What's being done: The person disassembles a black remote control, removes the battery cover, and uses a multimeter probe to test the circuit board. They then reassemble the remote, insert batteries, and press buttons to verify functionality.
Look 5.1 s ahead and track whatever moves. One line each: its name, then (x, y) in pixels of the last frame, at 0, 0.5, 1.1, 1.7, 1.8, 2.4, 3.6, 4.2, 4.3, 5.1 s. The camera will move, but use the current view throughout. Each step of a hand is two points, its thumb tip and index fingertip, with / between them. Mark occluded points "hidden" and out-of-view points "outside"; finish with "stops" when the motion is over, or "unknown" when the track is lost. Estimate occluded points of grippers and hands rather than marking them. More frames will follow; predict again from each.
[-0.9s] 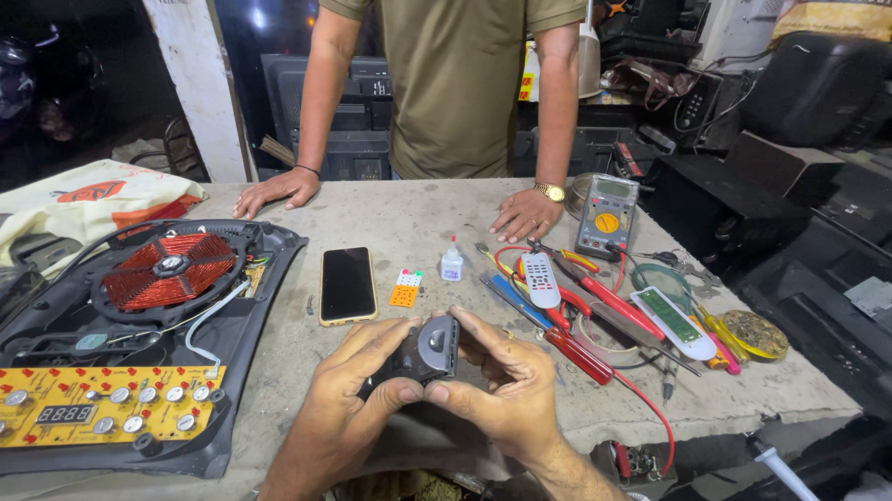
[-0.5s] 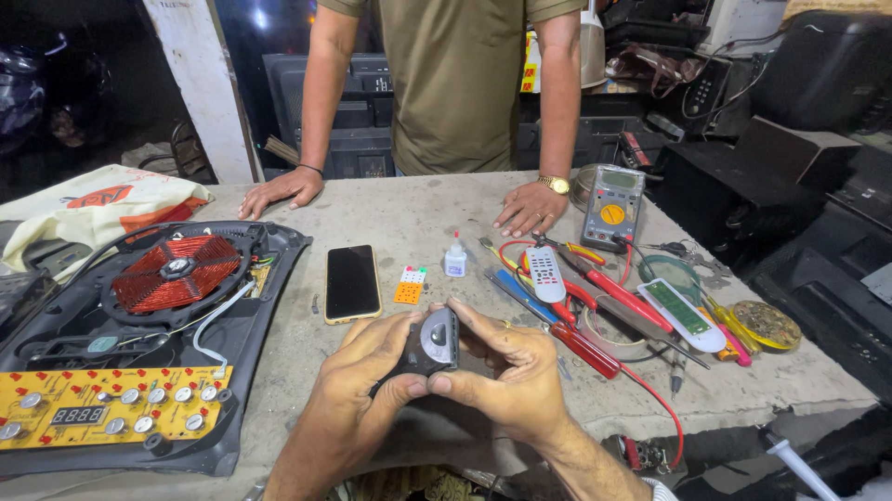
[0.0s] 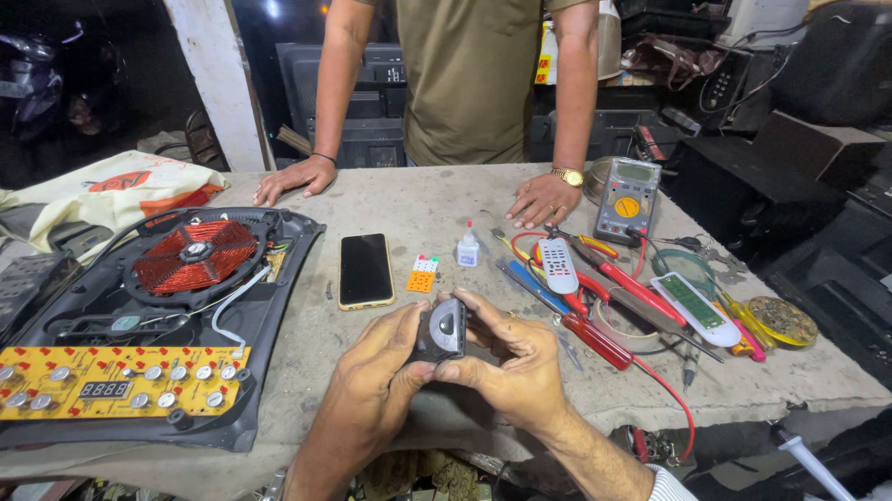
black remote control: (440, 335) (443, 336) (442, 351) (456, 355) (466, 380) outside outside outside outside outside
left hand: (431, 369)/(423, 307) (430, 373)/(423, 308) (442, 387)/(436, 315) (451, 397)/(446, 331) (454, 431)/(452, 360) outside outside outside outside outside
right hand: (442, 373)/(457, 291) (442, 374)/(453, 291) (465, 364)/(462, 313) (483, 377)/(480, 317) (492, 393)/(478, 338) outside outside outside outside outside

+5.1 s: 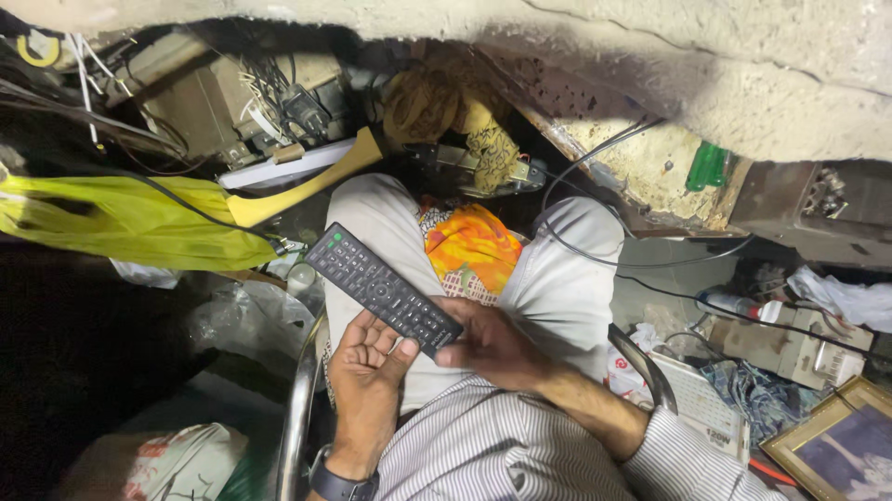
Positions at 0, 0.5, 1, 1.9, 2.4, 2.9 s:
black remote control: (385, 289) (392, 287) (406, 282) (397, 343) (424, 336) (445, 350)
left hand: (414, 343)/(388, 300) (375, 301)/(373, 260) (394, 286)/(390, 251) (373, 338)/(387, 325) (393, 327)/(409, 310) (414, 361)/(420, 324)
right hand: (440, 351)/(421, 313) (448, 322)/(450, 278) (476, 305)/(474, 270) (404, 356)/(405, 324) (467, 355)/(458, 322) (479, 375)/(474, 328)

